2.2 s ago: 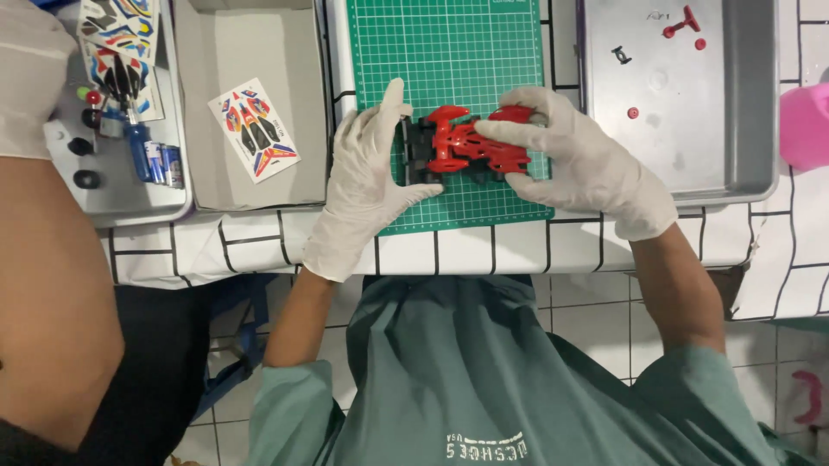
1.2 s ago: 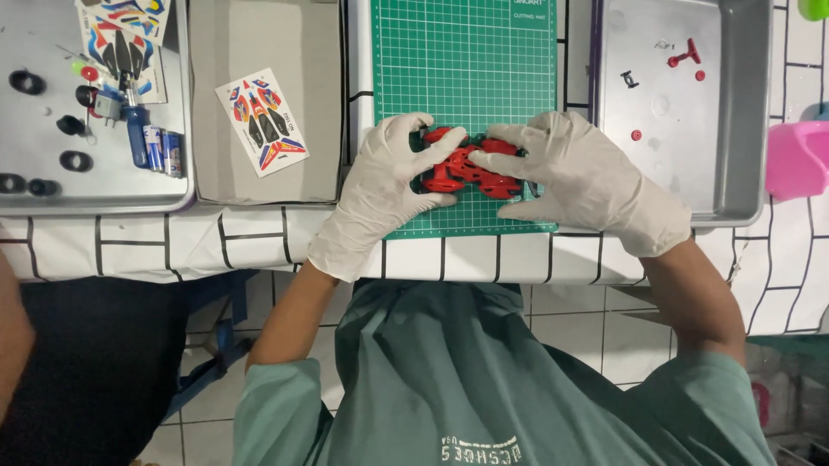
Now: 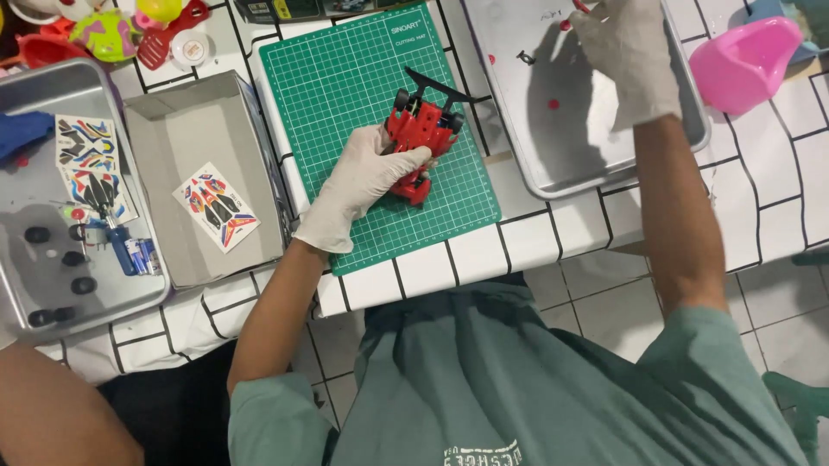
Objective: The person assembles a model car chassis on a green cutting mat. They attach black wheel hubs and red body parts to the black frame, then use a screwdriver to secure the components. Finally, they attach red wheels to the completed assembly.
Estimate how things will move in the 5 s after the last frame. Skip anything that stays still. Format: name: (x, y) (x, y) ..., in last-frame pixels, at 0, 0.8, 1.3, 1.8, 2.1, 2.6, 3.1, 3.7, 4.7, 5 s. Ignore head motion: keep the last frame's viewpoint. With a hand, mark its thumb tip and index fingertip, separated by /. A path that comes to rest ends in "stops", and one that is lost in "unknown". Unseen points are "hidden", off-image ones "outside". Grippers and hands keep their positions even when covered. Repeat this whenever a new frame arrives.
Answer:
red and black model car: (422, 140) (406, 139) (422, 152) (434, 176) (442, 193) (436, 210) (447, 217) (413, 170) (391, 162) (393, 162)
red T-shaped spoiler: (580, 6) (515, 90) (458, 162) (463, 186) (471, 197) (478, 206) (459, 186) (438, 164) hidden hidden
small black clip: (526, 58) (526, 58) (526, 58) (526, 58) (526, 58) (526, 58) (526, 58) hidden (529, 48) (535, 43)
left hand: (430, 151)/(430, 138) (405, 130)/(400, 110) (434, 174)/(414, 128) (450, 202)/(429, 148) (454, 216)/(436, 166) (451, 233)/(420, 180) (473, 283)/(388, 158) (426, 185)/(406, 162) (394, 156)/(383, 136) (417, 177)/(385, 139)
right hand: (579, 15)/outside outside (464, 171)/(480, 151) (456, 181)/(459, 177) (461, 189)/(462, 188) (474, 248)/(469, 95) (476, 238)/(466, 173) (527, 88)/(514, 69) (537, 48)/(533, 35) (545, 47)/(530, 39)

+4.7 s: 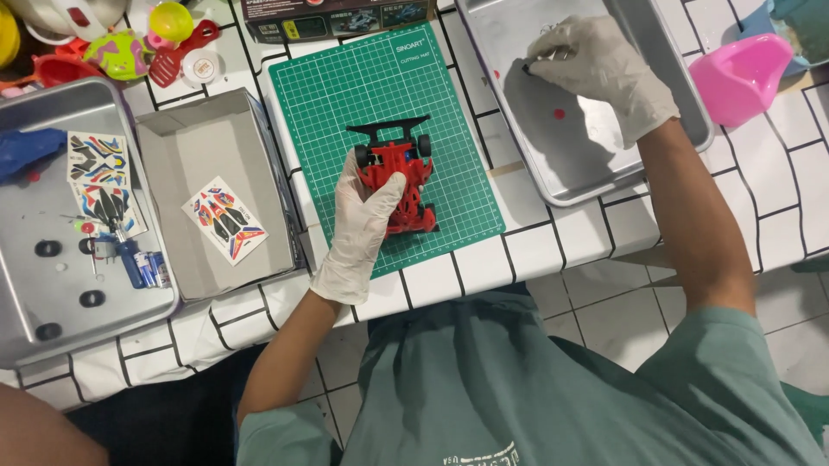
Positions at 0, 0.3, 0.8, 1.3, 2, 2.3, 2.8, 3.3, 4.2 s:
red and black model car: (398, 179) (400, 179) (425, 189) (427, 191) (443, 209) (461, 235) (450, 274) (444, 263) (392, 205)
small black clip: (528, 67) (535, 62) (439, 167) (440, 171) (451, 194) hidden hidden hidden hidden
left hand: (401, 173)/(389, 153) (423, 193)/(393, 157) (449, 202)/(420, 164) (447, 204)/(423, 171) (464, 226)/(447, 187) (460, 253)/(458, 209) (463, 277)/(459, 234) (453, 245)/(451, 230) (407, 200)/(399, 153)
right hand: (536, 67)/(532, 55) (545, 67)/(530, 59) (446, 184)/(434, 172) (463, 185)/(442, 179) (506, 190)/(468, 191) (485, 249)/(479, 156) (494, 216)/(435, 261) (482, 285)/(475, 277) (613, 133)/(609, 109)

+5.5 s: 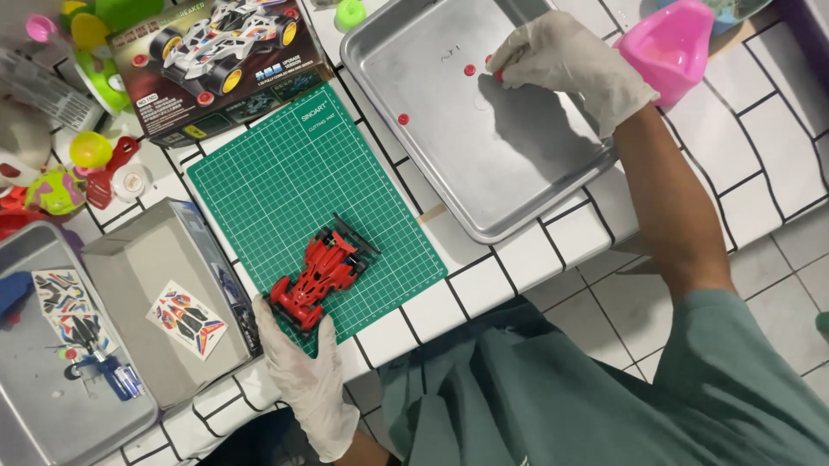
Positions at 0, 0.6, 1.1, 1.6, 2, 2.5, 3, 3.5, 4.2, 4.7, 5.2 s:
red and black model car: (321, 274) (317, 277) (308, 274) (309, 244) (307, 251) stops
left hand: (326, 317)/(255, 303) (319, 320)/(252, 305) (302, 320)/(255, 283) (311, 271)/(305, 222) (356, 261)/(319, 222) (350, 269)/(297, 223) (351, 268)/(298, 224) (358, 272)/(305, 227) (346, 272)/(294, 228) stops
right hand: (509, 80)/(492, 74) (509, 67)/(492, 65) (492, 74)/(486, 63) (499, 88)/(485, 73) (501, 84)/(479, 82) (498, 81)/(471, 73) (498, 86)/(473, 75) (463, 73)/(447, 66) (466, 80)/(445, 72) (523, 100)/(473, 76) (467, 82)/(439, 74)

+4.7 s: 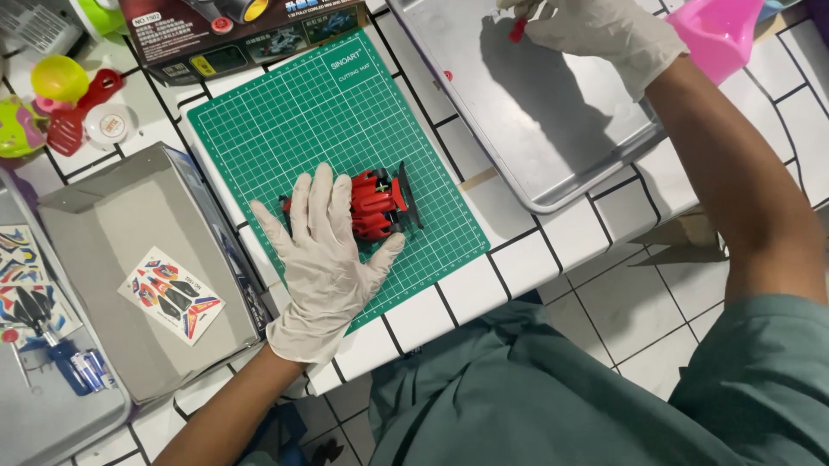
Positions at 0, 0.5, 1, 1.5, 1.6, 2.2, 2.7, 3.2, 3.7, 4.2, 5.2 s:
red T-shaped spoiler: (398, 194) (396, 194) (400, 196) (404, 215) (402, 217) (406, 217) (407, 215) (405, 215) (402, 209) (401, 191) (401, 196)
small red roller wheel: hidden hidden (513, 39) (451, 124) (431, 170) (413, 185) (413, 183) (407, 183) (406, 177) (397, 159) (395, 165)
small red roller wheel: hidden hidden hidden (493, 44) (493, 44) (493, 44) (493, 44) (493, 44) (493, 44) (465, 113) (418, 228)
left hand: (402, 233)/(342, 177) (397, 232)/(338, 177) (402, 231)/(345, 181) (397, 244)/(352, 188) (395, 246)/(352, 190) (397, 244)/(355, 190) (400, 243)/(357, 189) (397, 241)/(354, 189) (398, 237)/(353, 183) (412, 234)/(356, 181) (412, 231)/(346, 182)
right hand: (601, 55)/(538, 33) (534, 37)/(502, 27) (522, 40)/(500, 30) (454, 128)/(440, 113) (438, 170)/(424, 151) (419, 190)/(406, 175) (419, 188)/(406, 168) (434, 222)/(438, 217) (548, 42)/(538, 18) unknown

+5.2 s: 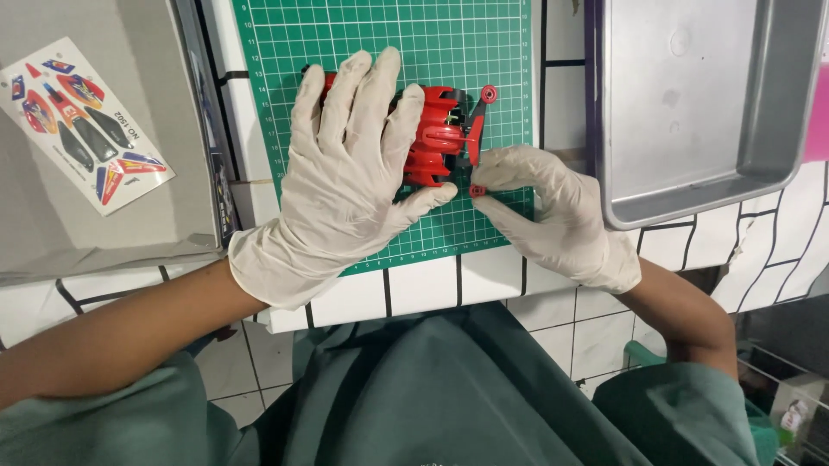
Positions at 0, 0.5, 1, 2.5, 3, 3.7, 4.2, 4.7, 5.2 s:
red and black model car: (395, 132) (394, 133) (394, 134) (393, 134) (444, 154) (450, 179) (460, 174) (453, 163) (451, 167)
red T-shaped spoiler: (474, 138) (473, 140) (471, 141) (474, 142) (500, 203) (461, 245) stops
small red roller wheel: (488, 95) (487, 97) (486, 98) (490, 97) (538, 184) (500, 256) (507, 255) (499, 247) (499, 246)
small red roller wheel: (478, 190) (476, 192) (498, 170) (476, 192) (465, 244) (412, 266) (417, 264) (412, 259) (411, 259)
small red roller wheel: outside outside outside outside outside (601, 38) (519, 92) (505, 77) (494, 79)
left hand: (462, 186)/(413, 86) (463, 185)/(411, 86) (459, 186)/(409, 88) (459, 187)/(415, 90) (457, 219)/(494, 149) (418, 235)/(484, 204) (463, 193)/(449, 99) (460, 187)/(405, 49) (458, 187)/(406, 52)
right hand: (478, 196)/(488, 179) (473, 204)/(493, 171) (507, 179)/(513, 133) (498, 218)/(526, 190) outside outside (521, 98)/(537, 45) (506, 88)/(533, 40) (500, 86)/(521, 36)

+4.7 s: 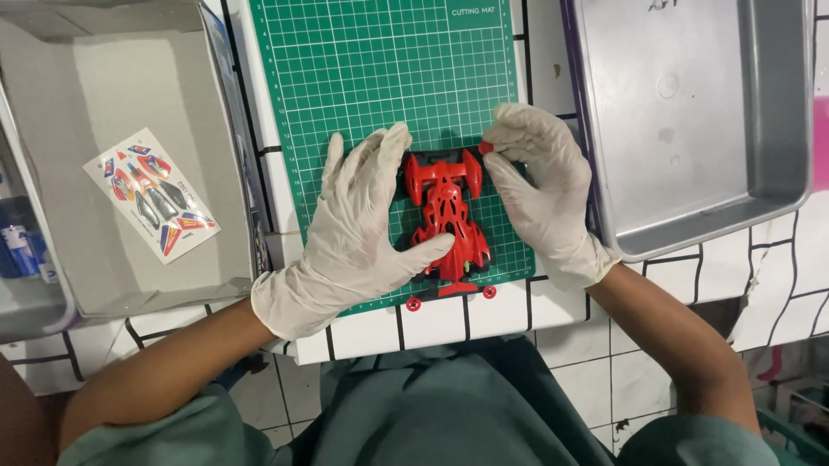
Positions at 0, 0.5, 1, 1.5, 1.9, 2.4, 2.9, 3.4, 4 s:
red and black model car: (446, 220) (445, 223) (445, 230) (454, 240) (459, 244) (452, 235) (419, 245) stops
small red roller wheel: (490, 293) (490, 292) (490, 299) (501, 307) (504, 306) (432, 317) (341, 299) stops
small red roller wheel: (413, 304) (413, 304) (412, 311) (422, 318) (432, 324) hidden hidden hidden hidden
small red roller wheel: (486, 148) (477, 150) (479, 157) (493, 162) (501, 166) (524, 201) (490, 281) (483, 277) (484, 275)
small red roller wheel: hidden hidden hidden hidden (584, 64) (541, 122) (488, 192) (480, 198) (478, 201)
left hand: (455, 239)/(400, 133) (453, 239)/(401, 134) (453, 240)/(398, 133) (452, 238)/(394, 136) (479, 258)/(397, 263) (462, 265)/(420, 221) (407, 278)/(425, 217) (406, 274)/(408, 226) (405, 279)/(415, 200)
right hand: (488, 156)/(506, 119) (483, 154)/(495, 117) (511, 152)/(512, 115) (564, 178)/(583, 144) (605, 77)/(602, 22) (628, 52)/(625, 53) (489, 199)/(502, 160) (484, 209)/(489, 158) (482, 206)/(488, 154)

